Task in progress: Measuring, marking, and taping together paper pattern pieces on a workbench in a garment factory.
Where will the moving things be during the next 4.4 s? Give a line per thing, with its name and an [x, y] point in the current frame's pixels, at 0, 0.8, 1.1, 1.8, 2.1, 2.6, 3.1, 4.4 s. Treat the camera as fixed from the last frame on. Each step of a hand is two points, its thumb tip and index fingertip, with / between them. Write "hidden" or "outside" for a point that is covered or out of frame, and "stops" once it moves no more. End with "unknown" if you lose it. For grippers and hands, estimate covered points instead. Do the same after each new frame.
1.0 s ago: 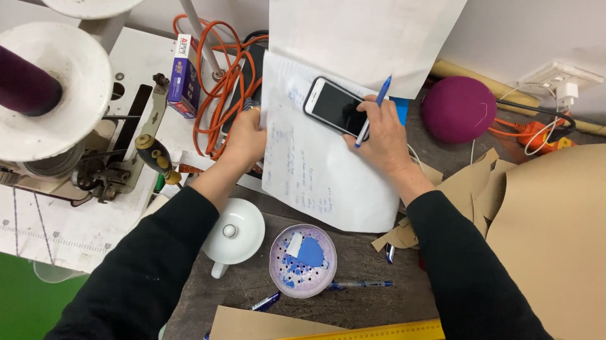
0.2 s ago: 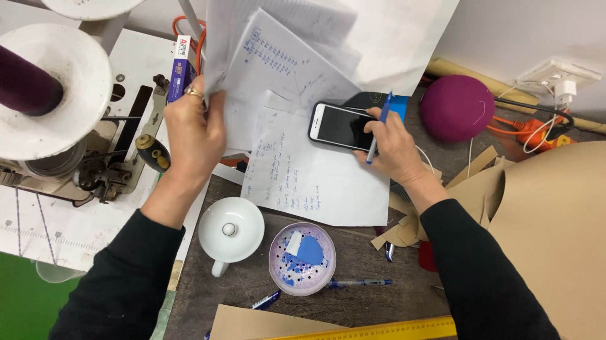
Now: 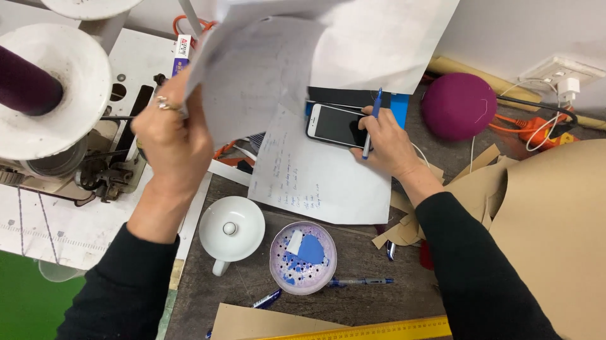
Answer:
stack of lined note papers: [258, 66] [375, 257] outside outside outside outside outside outside
blue and white pen: [372, 123] [451, 324] outside outside outside outside outside outside
left hand: [193, 82]/[208, 68] [303, 330]/[298, 297] outside outside outside outside outside outside
right hand: [358, 150]/[364, 129] outside/[428, 275] outside outside outside outside outside outside

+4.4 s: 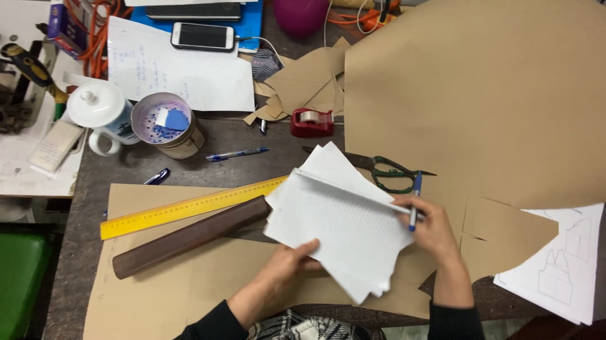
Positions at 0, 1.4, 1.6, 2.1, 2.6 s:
stack of lined note papers: [336, 225] [371, 215] [359, 207] [353, 208] [363, 209]
blue and white pen: [415, 201] [405, 241] [365, 237] [386, 236] [420, 250]
left hand: [318, 241]/[319, 233] [319, 224]/[326, 183] [345, 232]/[349, 211] [322, 227]/[324, 229] [284, 202]/[290, 201]
right hand: [397, 216]/[392, 203] [385, 237]/[387, 226] [332, 255]/[347, 218] [353, 242]/[376, 216] [406, 235]/[411, 226]

